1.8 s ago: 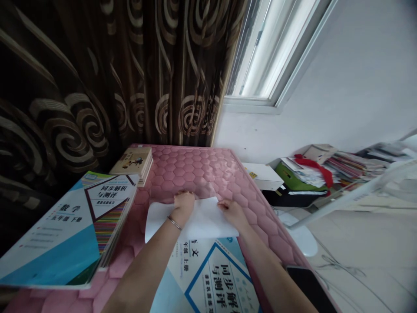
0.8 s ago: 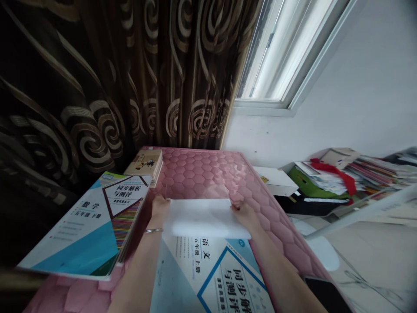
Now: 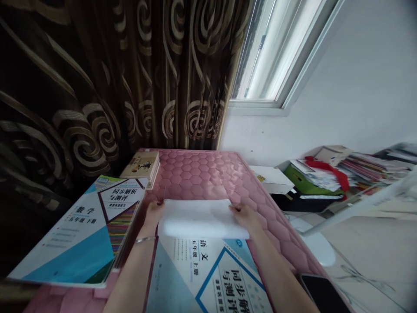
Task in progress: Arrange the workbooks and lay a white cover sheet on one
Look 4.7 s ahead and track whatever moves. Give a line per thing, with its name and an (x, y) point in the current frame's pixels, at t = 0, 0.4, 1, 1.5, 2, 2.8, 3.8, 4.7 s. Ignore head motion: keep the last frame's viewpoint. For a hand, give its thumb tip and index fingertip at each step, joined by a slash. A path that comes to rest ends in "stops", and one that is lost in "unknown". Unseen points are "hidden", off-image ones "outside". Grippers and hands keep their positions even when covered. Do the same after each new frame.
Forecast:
blue and white Chinese language workbook: (207, 277) (206, 278) (205, 281) (208, 279) (210, 278) (209, 283) (209, 291) (213, 289)
left hand: (164, 204)/(165, 209) (163, 205)/(163, 210) (163, 208)/(162, 213) (162, 209)/(164, 216) stops
right hand: (230, 206)/(233, 215) (233, 206)/(232, 211) (238, 205)/(239, 211) (234, 209)/(237, 220) (234, 209)/(235, 217) (237, 212)/(237, 221) (236, 214)/(233, 219) (236, 210)/(234, 216)

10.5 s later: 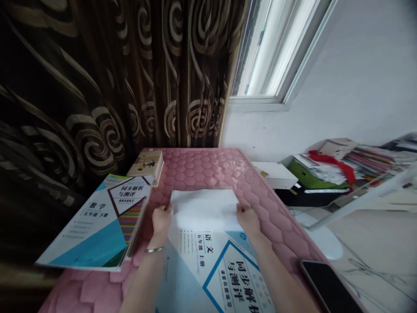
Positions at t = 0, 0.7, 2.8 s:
left hand: (170, 205)/(171, 214) (172, 206)/(173, 214) (165, 212)/(166, 210)
right hand: (239, 205)/(238, 209) (239, 206)/(237, 211) (246, 213)/(252, 211)

